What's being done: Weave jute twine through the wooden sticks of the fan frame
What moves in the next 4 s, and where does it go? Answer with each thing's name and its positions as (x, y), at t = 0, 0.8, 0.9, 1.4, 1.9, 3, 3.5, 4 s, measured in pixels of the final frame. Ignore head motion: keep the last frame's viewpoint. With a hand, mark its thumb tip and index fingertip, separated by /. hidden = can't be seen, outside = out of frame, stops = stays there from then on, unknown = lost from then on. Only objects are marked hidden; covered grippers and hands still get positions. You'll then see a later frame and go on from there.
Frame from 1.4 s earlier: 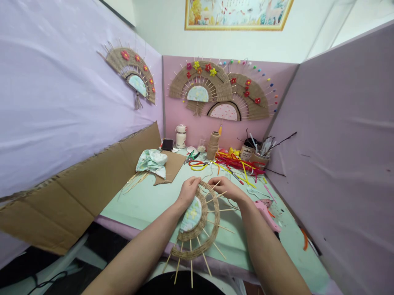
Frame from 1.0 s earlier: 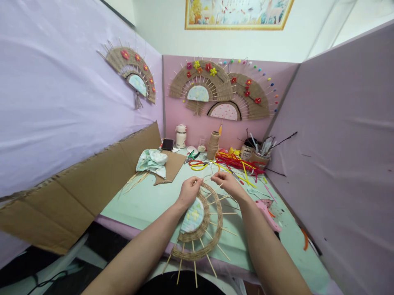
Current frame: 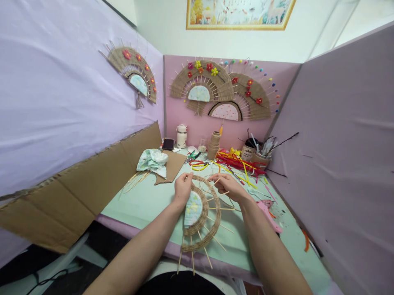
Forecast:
semicircular fan frame with wooden sticks and jute weave: (199, 213) (201, 213) (202, 210) (201, 202) (201, 199) (199, 190) (200, 190) (195, 183)
loose strand of jute twine: (208, 179) (215, 176) (217, 173) (219, 170) (218, 173) (224, 168) (227, 164) (217, 171)
left hand: (193, 172)/(192, 181) (201, 178)/(206, 172) (200, 177)/(204, 170) (195, 172)/(198, 166) (191, 170)/(193, 164) (191, 178)/(198, 166) (192, 179)/(198, 170) (186, 174)/(189, 169)
right hand: (212, 177)/(210, 181) (216, 172)/(214, 181) (219, 170)/(216, 179) (220, 168)/(220, 174) (219, 169)/(215, 178) (225, 165)/(217, 176) (229, 163)/(224, 170) (218, 169)/(216, 177)

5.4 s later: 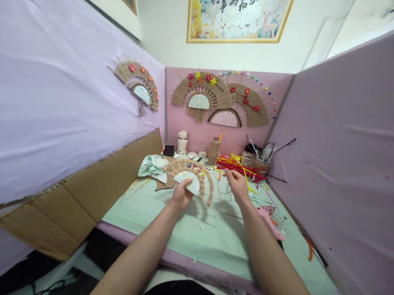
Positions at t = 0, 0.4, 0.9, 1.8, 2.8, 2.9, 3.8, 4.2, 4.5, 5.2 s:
semicircular fan frame with wooden sticks and jute weave: (190, 178) (188, 177) (188, 176) (183, 173) (176, 172) (176, 173) (173, 173) (175, 172) (176, 172) (188, 180)
loose strand of jute twine: (225, 171) (221, 175) (218, 176) (220, 173) (212, 177) (212, 177) (203, 181) (206, 182) (208, 182) (220, 178)
left hand: (194, 179)/(196, 168) (191, 177)/(191, 172) (195, 179)/(196, 172) (195, 178)/(196, 171) (189, 174)/(188, 170) (188, 174)/(187, 170) (184, 172)/(185, 167) (189, 175)/(186, 169) (190, 176)/(192, 172) (197, 184)/(201, 186)
right hand: (226, 169)/(225, 177) (222, 171)/(218, 180) (218, 176)/(216, 180) (221, 172)/(219, 176) (215, 177)/(213, 180) (214, 177)/(212, 180) (207, 181)/(204, 186) (207, 182)/(206, 186) (208, 182)/(209, 186) (223, 179)/(218, 177)

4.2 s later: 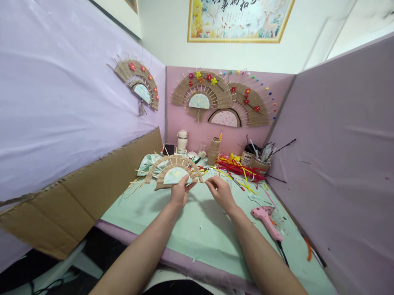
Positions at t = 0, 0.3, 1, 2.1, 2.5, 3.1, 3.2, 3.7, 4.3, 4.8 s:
semicircular fan frame with wooden sticks and jute weave: (175, 171) (176, 171) (187, 179) (202, 196) stops
spool of jute twine: (214, 151) (214, 151) (214, 151) (211, 152) (216, 138) (220, 170) (225, 171) (250, 136) (278, 126) (230, 148)
loose strand of jute twine: (206, 182) (207, 182) (219, 178) (218, 201) (218, 201) (231, 204) (232, 205) (197, 185) (179, 178) (185, 174)
left hand: (189, 174)/(186, 168) (189, 175)/(191, 171) (197, 184)/(200, 186) (198, 214)/(206, 216) (199, 215)/(206, 215) (201, 172)/(204, 172) (202, 172)/(207, 176) (199, 184)/(197, 192) (181, 177)/(178, 177) unknown
right hand: (207, 182)/(206, 185) (208, 182)/(209, 185) (223, 179)/(218, 177) (210, 145)/(213, 142) (224, 134)/(228, 135) (237, 152)/(232, 151) (239, 152)/(236, 152) (268, 135)/(267, 136) (292, 131)/(293, 134) (258, 134)/(251, 135)

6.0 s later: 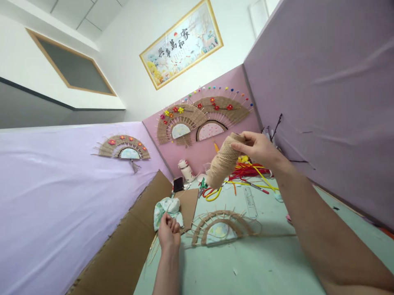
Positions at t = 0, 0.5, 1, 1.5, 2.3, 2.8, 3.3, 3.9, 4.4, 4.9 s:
spool of jute twine: (224, 161) (217, 150) (214, 183) (220, 167) (203, 165) (215, 182) (219, 182) (202, 165) (211, 188) (227, 191)
loose strand of jute twine: (174, 219) (184, 219) (183, 218) (183, 217) (188, 213) (191, 201) (184, 226) (197, 220) (189, 206) (184, 229)
left hand: (168, 210)/(169, 219) (183, 203)/(178, 198) unknown
right hand: (232, 145)/(233, 143) (237, 134)/(239, 137) (222, 154)/(221, 155) (234, 137)/(232, 141) (221, 145)/(223, 147) (218, 158)/(219, 157) (224, 151)/(223, 153) (221, 148)/(220, 149) (211, 170)/(216, 167) (222, 153)/(223, 158)

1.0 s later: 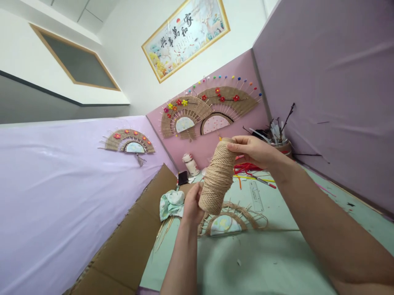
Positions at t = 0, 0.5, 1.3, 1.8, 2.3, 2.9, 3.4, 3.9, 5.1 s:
spool of jute twine: (219, 176) (225, 159) (207, 158) (220, 175) (224, 175) (206, 158) (216, 181) (232, 185) (226, 195)
loose strand of jute twine: (187, 210) (187, 209) (192, 206) (195, 194) (188, 218) (201, 212) (193, 199) (189, 220) hidden
right hand: (227, 147)/(226, 147) (241, 128)/(238, 133) (227, 136)/(228, 139) (223, 150)/(224, 150) (230, 143)/(229, 145) (226, 140)/(225, 141) (215, 163)/(221, 160) (228, 146)/(228, 151) (225, 151)/(226, 155)

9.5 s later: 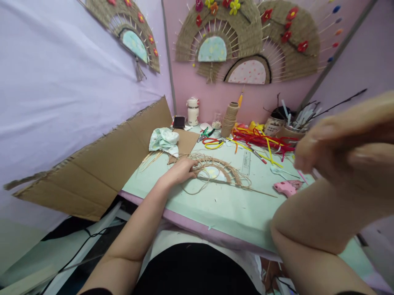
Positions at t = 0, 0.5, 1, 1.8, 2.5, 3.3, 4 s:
semicircular fan frame with wooden sticks and jute weave: (212, 170) (212, 170) (212, 170) (211, 169) (184, 136) (178, 144) (183, 145)
loose strand of jute twine: (194, 170) (208, 143) (222, 143) (249, 144) (224, 134) (223, 152) (215, 149)
left hand: (196, 175)/(199, 167) (200, 134)/(201, 136) unknown

